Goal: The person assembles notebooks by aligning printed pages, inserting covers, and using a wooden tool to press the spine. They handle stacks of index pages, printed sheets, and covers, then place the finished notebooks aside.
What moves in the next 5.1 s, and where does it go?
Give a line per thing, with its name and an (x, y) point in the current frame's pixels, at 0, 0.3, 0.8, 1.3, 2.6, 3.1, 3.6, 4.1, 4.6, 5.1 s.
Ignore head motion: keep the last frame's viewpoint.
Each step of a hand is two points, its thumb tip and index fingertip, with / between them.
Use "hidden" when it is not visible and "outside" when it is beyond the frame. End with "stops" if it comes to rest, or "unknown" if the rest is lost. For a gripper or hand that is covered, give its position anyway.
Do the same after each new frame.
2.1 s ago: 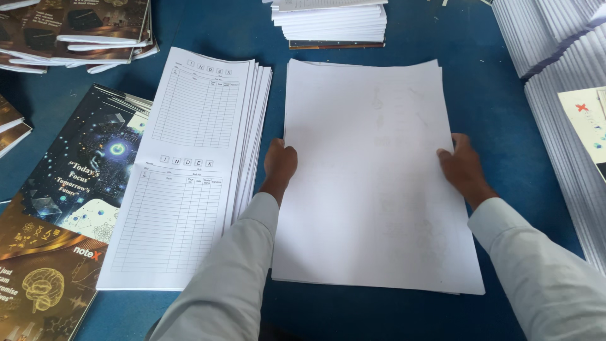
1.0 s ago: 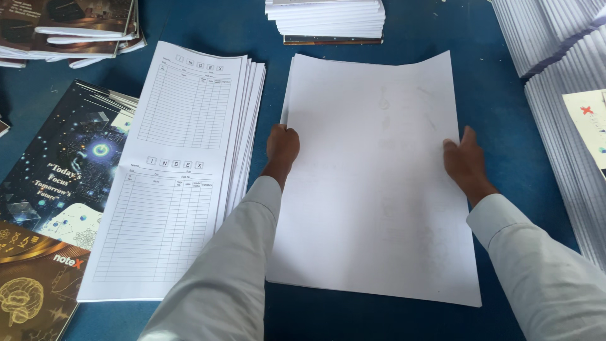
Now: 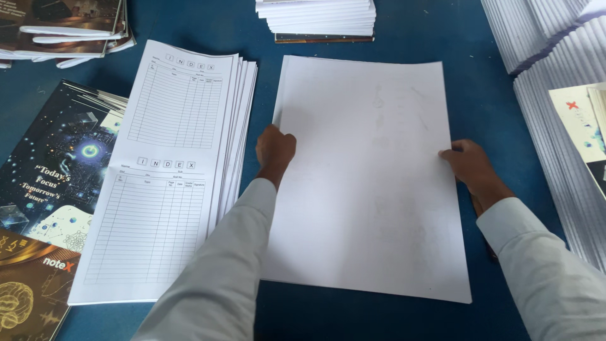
printed index sheets: (365, 172) (365, 174) (370, 174) (372, 172) (356, 165) (349, 165) stops
left hand: (285, 140)/(280, 138) (278, 160)/(275, 163) (284, 164)/(279, 163) (304, 165)/(301, 166) (324, 158)/(312, 155) (310, 157)/(304, 159) (302, 157)/(300, 159) (301, 156)/(301, 156) (307, 152)/(311, 142) (316, 162)/(315, 147)
right hand: (442, 154)/(451, 149) (453, 176)/(456, 181) (460, 174)/(462, 178) (439, 153)/(443, 156) (330, 163)/(334, 163) (373, 157)/(387, 135) (371, 159)/(385, 136) (365, 162)/(379, 139) (371, 157)/(381, 138) (461, 197)/(486, 185)

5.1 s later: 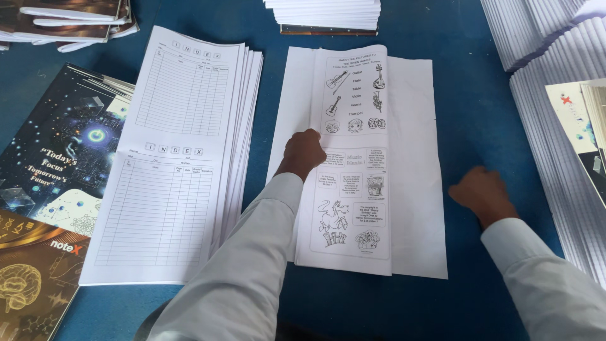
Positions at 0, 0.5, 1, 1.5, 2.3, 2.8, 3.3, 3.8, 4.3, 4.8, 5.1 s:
flat wooden creasing tool: (483, 212) (485, 215) (402, 154) (384, 171) (384, 68) (380, 48) (383, 83) (389, 152) (396, 226) (405, 284) (414, 255)
left hand: (318, 152)/(317, 138) (324, 150)/(323, 145) (326, 151)/(326, 137) (327, 189)/(334, 131) (329, 168)/(333, 131) (327, 164)/(330, 132) (329, 164)/(332, 135) (329, 158)/(332, 133) (328, 158)/(326, 135) (323, 167)/(321, 141) (325, 165)/(322, 144)
right hand: (456, 189)/(479, 178) (477, 211)/(489, 201) (403, 158)/(392, 134) (384, 178)/(372, 162) (387, 79)/(382, 62) (383, 63)/(384, 47) (386, 95)/(378, 80) (387, 160)/(376, 142) (390, 225)/(375, 209) (399, 283)/(375, 274) (405, 255)/(390, 240)

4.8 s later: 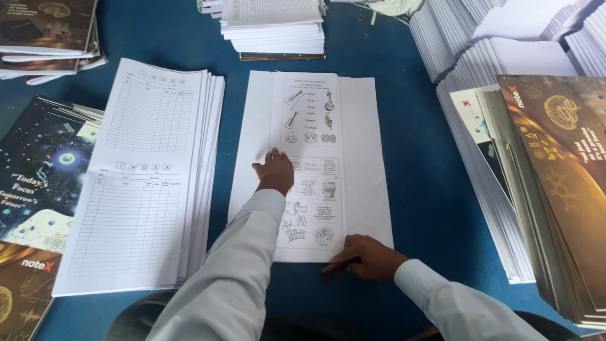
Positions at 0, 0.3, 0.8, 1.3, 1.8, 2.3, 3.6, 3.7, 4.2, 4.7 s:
printed index sheets: (309, 159) (307, 158) (306, 156) (302, 159) (289, 159) (219, 150) (131, 166) stops
printed index sheet: (364, 165) (364, 165) (364, 165) (364, 165) (364, 165) (305, 166) (318, 163) (320, 162) (327, 166) (338, 175)
flat wooden creasing tool: (345, 263) (351, 239) (418, 203) (419, 209) (420, 215) stops
left hand: (283, 176)/(280, 152) (285, 174)/(282, 156) (332, 187)/(321, 166) (339, 175)/(325, 149) (304, 149)/(296, 148) (191, 140)/(194, 138) (97, 168)/(76, 153) (150, 156)/(142, 147) (253, 198)/(236, 189) (263, 199)/(260, 199)
right hand: (349, 269)/(329, 263) (353, 244)/(341, 233) (412, 199)/(419, 190) (386, 195)/(395, 187) (374, 206)/(392, 193) (375, 206)/(393, 193) (385, 200)/(389, 204) (390, 200)/(393, 204) (400, 201)/(404, 207) (406, 198)/(414, 210)

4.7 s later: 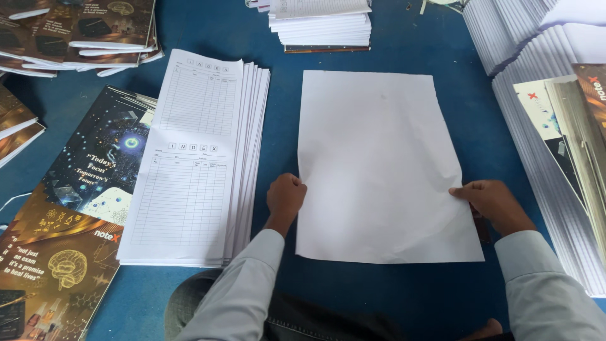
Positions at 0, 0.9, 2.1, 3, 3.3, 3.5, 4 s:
printed index sheet: (377, 165) (382, 167) (360, 164) (353, 164) stops
left hand: (302, 186)/(299, 186) (306, 186)/(302, 182) (344, 169)/(343, 182) (325, 188)/(316, 184) (325, 186)/(316, 183) (325, 186)/(316, 183) (320, 179)/(316, 182)
right hand: (449, 191)/(457, 203) (462, 196)/(469, 199) (334, 188)/(343, 193) (368, 200)/(385, 173) stops

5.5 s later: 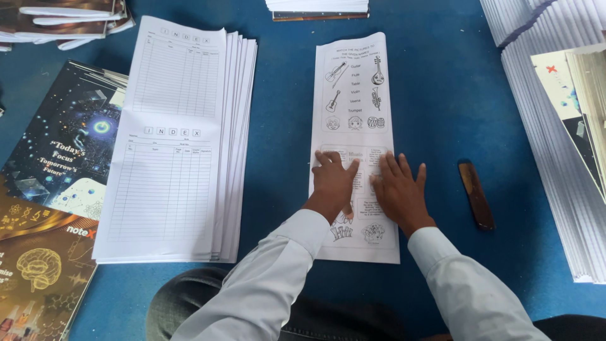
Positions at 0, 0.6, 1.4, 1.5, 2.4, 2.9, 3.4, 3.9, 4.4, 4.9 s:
left hand: (345, 220)/(355, 159) (345, 216)/(355, 156) (349, 210)/(355, 150) (349, 209)/(355, 150) (349, 210)/(354, 151) (348, 209)/(355, 150) (346, 212)/(355, 152) (347, 211)/(357, 152) (349, 212)/(359, 153) (350, 180)/(358, 156)
right hand: (375, 177)/(384, 157) (379, 139)/(387, 120) (375, 78)/(384, 65) (374, 73)/(385, 60) (380, 68)/(387, 55) (385, 106)/(388, 91) (381, 137)/(400, 105) (388, 173)/(415, 130) (396, 215)/(418, 160) (399, 249)/(405, 182)

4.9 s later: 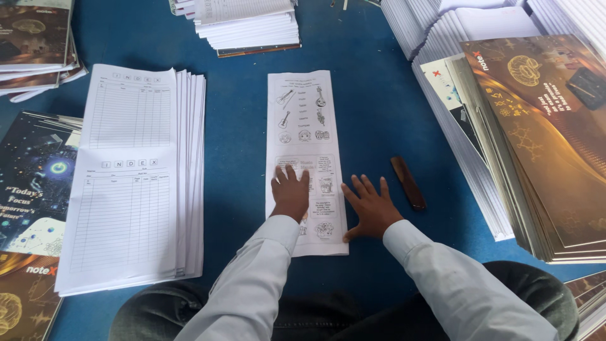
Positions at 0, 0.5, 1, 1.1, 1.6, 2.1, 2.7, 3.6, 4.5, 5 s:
printed index sheet: (303, 158) (305, 158) (306, 159) (306, 159) (300, 154) (274, 146) (206, 157) (142, 171) (138, 175) (138, 175)
left hand: (301, 190)/(306, 168) (300, 196)/(302, 170) (301, 219)/(299, 168) (301, 219)/(299, 167) (333, 167)/(312, 164) (269, 148)/(267, 145) (168, 169)/(162, 160) (85, 208)/(66, 186) (252, 149)/(241, 134) (411, 164)/(399, 158)
right hand: (346, 245)/(344, 185) (351, 259)/(343, 192) (337, 200)/(357, 183) (335, 201)/(356, 183) (336, 173)/(323, 176) (331, 188)/(326, 179) (323, 200)/(323, 188) (323, 204)/(325, 188) (347, 162)/(344, 154) (498, 94)/(494, 83)

